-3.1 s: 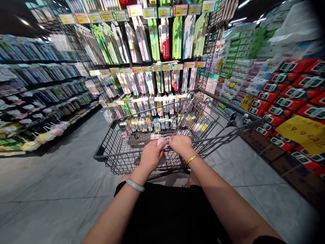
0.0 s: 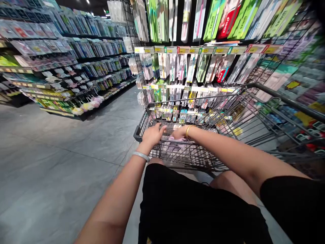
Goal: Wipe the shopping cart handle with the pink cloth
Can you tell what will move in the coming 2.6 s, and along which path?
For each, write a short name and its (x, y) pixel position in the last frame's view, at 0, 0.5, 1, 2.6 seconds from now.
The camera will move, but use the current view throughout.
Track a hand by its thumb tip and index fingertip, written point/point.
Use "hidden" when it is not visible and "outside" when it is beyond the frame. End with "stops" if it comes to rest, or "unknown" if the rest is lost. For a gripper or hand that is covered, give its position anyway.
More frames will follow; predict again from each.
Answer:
pink cloth: (175, 140) hidden hidden (233, 142)
gray wire shopping cart: (198, 134) (198, 133) (199, 133) (209, 133)
left hand: (166, 126)/(160, 124) (184, 124)/(177, 121) (189, 130)/(182, 130) (227, 145)/(206, 150)

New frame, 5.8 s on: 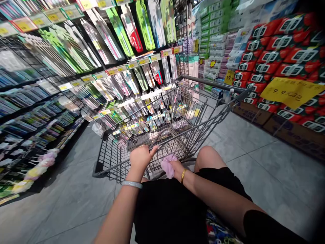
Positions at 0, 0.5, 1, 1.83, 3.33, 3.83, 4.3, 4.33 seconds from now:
pink cloth: (168, 165) (166, 171) (159, 169) (159, 172) (139, 176) (127, 180) (113, 183) (114, 184)
left hand: (157, 146)/(147, 154) (157, 147)/(149, 150) (161, 175)/(156, 161) (159, 174)/(157, 173) (139, 174)/(136, 176) unknown
right hand: (164, 160)/(166, 159) (162, 162)/(164, 162) (162, 162)/(154, 167) (146, 157)/(152, 153) stops

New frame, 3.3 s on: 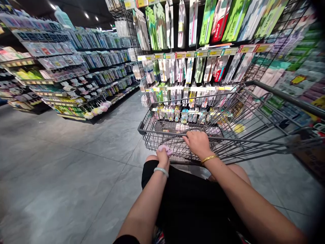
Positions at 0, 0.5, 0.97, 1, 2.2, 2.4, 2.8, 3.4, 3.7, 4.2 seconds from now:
pink cloth: (165, 150) (156, 146) (148, 142) (148, 143) (199, 128) (200, 128) (202, 126) (210, 125) (210, 130) (204, 141)
gray wire shopping cart: (201, 130) (200, 130) (200, 130) (200, 130) (210, 128) (208, 129) (209, 129) (212, 132) (216, 135) (218, 139)
right hand: (184, 137)/(189, 138) (183, 137)/(188, 137) (183, 136)/(188, 137) (183, 136)/(188, 137) (199, 134)/(198, 121) (201, 135)/(202, 122) (202, 131)/(204, 119) (210, 132)/(212, 120) (208, 135)/(208, 127) (210, 148)/(206, 137)

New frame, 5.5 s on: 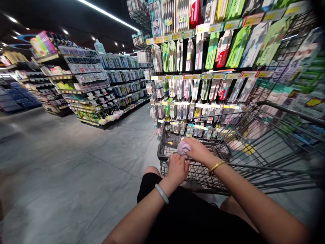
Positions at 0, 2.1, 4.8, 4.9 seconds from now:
pink cloth: (183, 148) (165, 132) (156, 151) (153, 145)
gray wire shopping cart: (216, 155) (187, 141) (197, 141) (198, 142)
left hand: (187, 162)/(187, 161) (165, 146)/(154, 137) (162, 152)/(160, 150) (159, 148)/(156, 144)
right hand: (188, 151)/(182, 145) (165, 135)/(164, 131) (158, 142)/(162, 132) (157, 142)/(162, 132)

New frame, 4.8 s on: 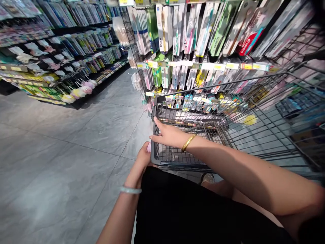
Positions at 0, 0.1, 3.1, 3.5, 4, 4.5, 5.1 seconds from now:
pink cloth: (149, 146) (143, 142) hidden (162, 141) (161, 137) (172, 97) (200, 87)
gray wire shopping cart: (218, 132) (220, 132) (235, 136) (232, 136) (225, 137) (223, 135) (225, 132)
left hand: (158, 147)/(154, 145) (153, 146)/(147, 138) (168, 118)/(154, 111) (167, 117)/(155, 111) (168, 95)/(153, 92) (165, 95)/(159, 96) (167, 101)/(165, 91)

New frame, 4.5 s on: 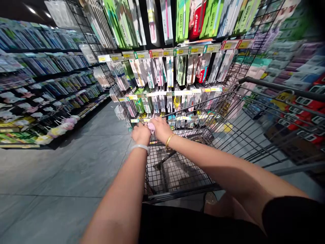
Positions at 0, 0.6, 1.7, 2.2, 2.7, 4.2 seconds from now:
pink cloth: (151, 126) (174, 113) (162, 125) hidden hidden (180, 117)
left hand: (145, 124)/(141, 125) (149, 128)/(146, 120) stops
right hand: (155, 128)/(150, 123) (176, 116)/(173, 110) (165, 133)/(162, 131) unknown

